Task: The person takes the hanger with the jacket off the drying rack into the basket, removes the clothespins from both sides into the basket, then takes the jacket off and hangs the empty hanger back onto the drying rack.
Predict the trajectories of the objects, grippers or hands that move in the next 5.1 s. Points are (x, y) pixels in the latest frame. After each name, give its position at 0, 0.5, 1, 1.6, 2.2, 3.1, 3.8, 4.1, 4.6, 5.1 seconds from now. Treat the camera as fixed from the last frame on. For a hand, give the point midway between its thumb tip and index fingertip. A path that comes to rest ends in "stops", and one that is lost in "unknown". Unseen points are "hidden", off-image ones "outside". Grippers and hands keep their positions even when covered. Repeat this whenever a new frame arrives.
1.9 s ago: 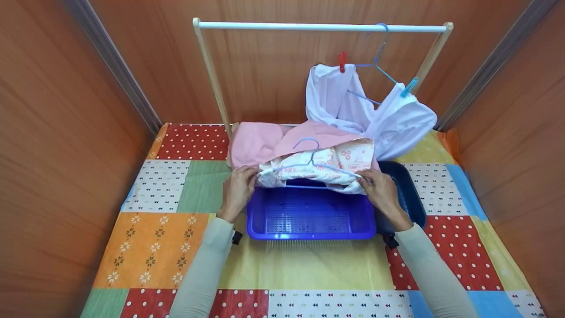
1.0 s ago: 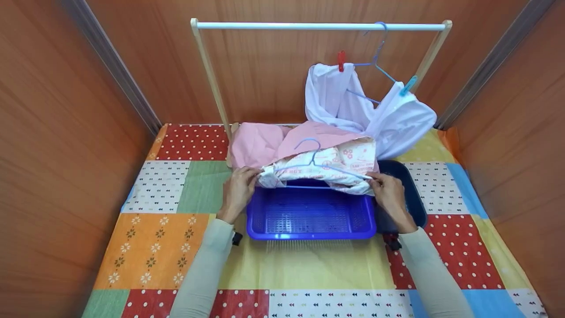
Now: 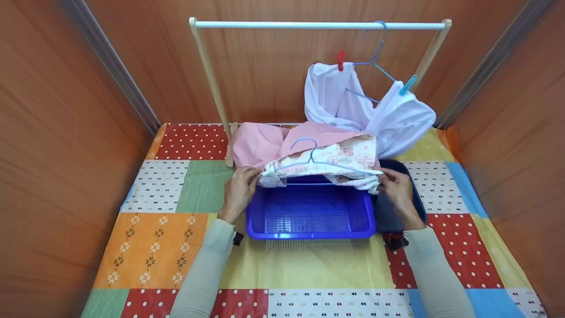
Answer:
right hand: (374, 172) (377, 171) (377, 170) (375, 169) (366, 173) (386, 165) (364, 163) (359, 163) (358, 163) (362, 161)

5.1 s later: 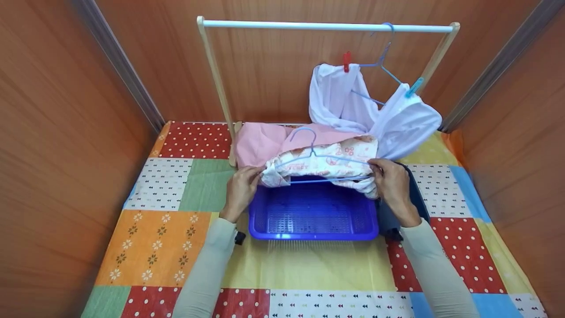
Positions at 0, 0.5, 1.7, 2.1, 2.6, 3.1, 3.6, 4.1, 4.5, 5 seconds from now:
blue wire hanger: (317, 165) (326, 164) (347, 139) (347, 119) (334, 100) (317, 84) (305, 73) (291, 69) (284, 71) (280, 81)
left hand: (259, 172) (257, 175) (256, 184) stops
right hand: (366, 163) (380, 162) (406, 149) (404, 136) (390, 114) (373, 96) (359, 84) (341, 81) (332, 83) (327, 91)

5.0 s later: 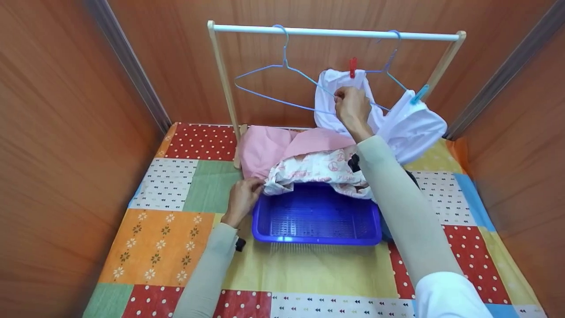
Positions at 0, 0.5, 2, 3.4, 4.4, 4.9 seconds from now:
left hand: (260, 185) (260, 185) (260, 185) (283, 188) (263, 173) (249, 158)
right hand: (332, 96) (335, 98) (370, 179) (342, 185) (362, 168) (366, 157)

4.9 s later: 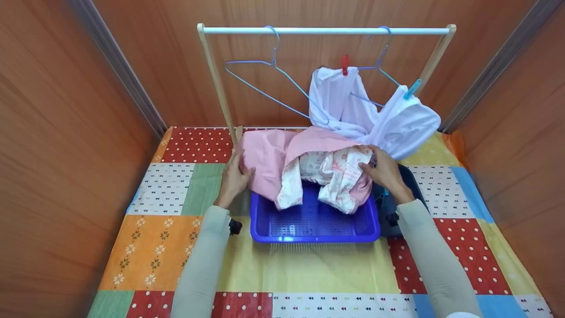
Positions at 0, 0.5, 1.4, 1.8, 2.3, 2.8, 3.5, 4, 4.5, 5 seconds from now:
pink jacket with floral lining: (308, 163) (309, 164) (304, 165) (302, 171) (302, 171) (303, 173) (302, 173) (303, 173) (309, 173) (307, 176)
left hand: (245, 159) (244, 160) (277, 159) (296, 200) (289, 201) (249, 174) (245, 177) (246, 174) (264, 169) (295, 206)
right hand: (362, 154) (364, 152) (350, 155) (334, 190) (335, 190) (334, 156) (323, 143) (327, 145) (330, 150) (324, 196)

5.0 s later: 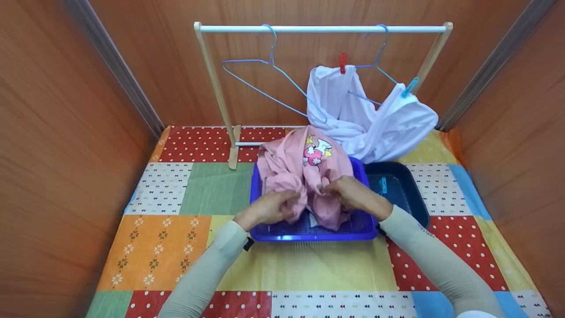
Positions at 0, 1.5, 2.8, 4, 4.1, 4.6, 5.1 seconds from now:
pink jacket with floral lining: (305, 175) (308, 178) (309, 178) (309, 189) stops
left hand: (293, 205) (273, 145) (286, 155) (275, 189) (270, 175) (277, 160) (283, 165)
right hand: (322, 195) (328, 143) (328, 149) (325, 186) (323, 174) (307, 152) (308, 157)

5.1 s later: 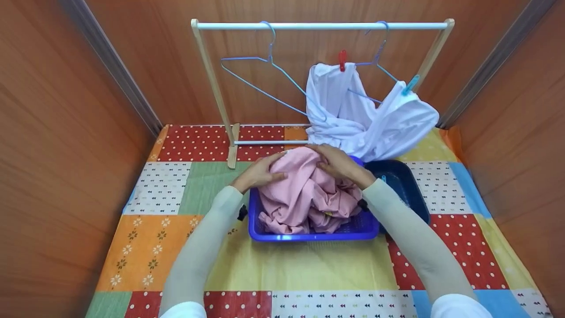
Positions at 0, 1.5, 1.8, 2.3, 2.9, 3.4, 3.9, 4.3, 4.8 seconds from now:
pink jacket with floral lining: (308, 190) (310, 203) stops
left hand: (282, 164) (288, 212) (289, 199) (267, 187) (251, 186) (251, 192) stops
right hand: (307, 156) (302, 209) (302, 201) (316, 182) (350, 149) (383, 119) (410, 99) (415, 93) (406, 94)

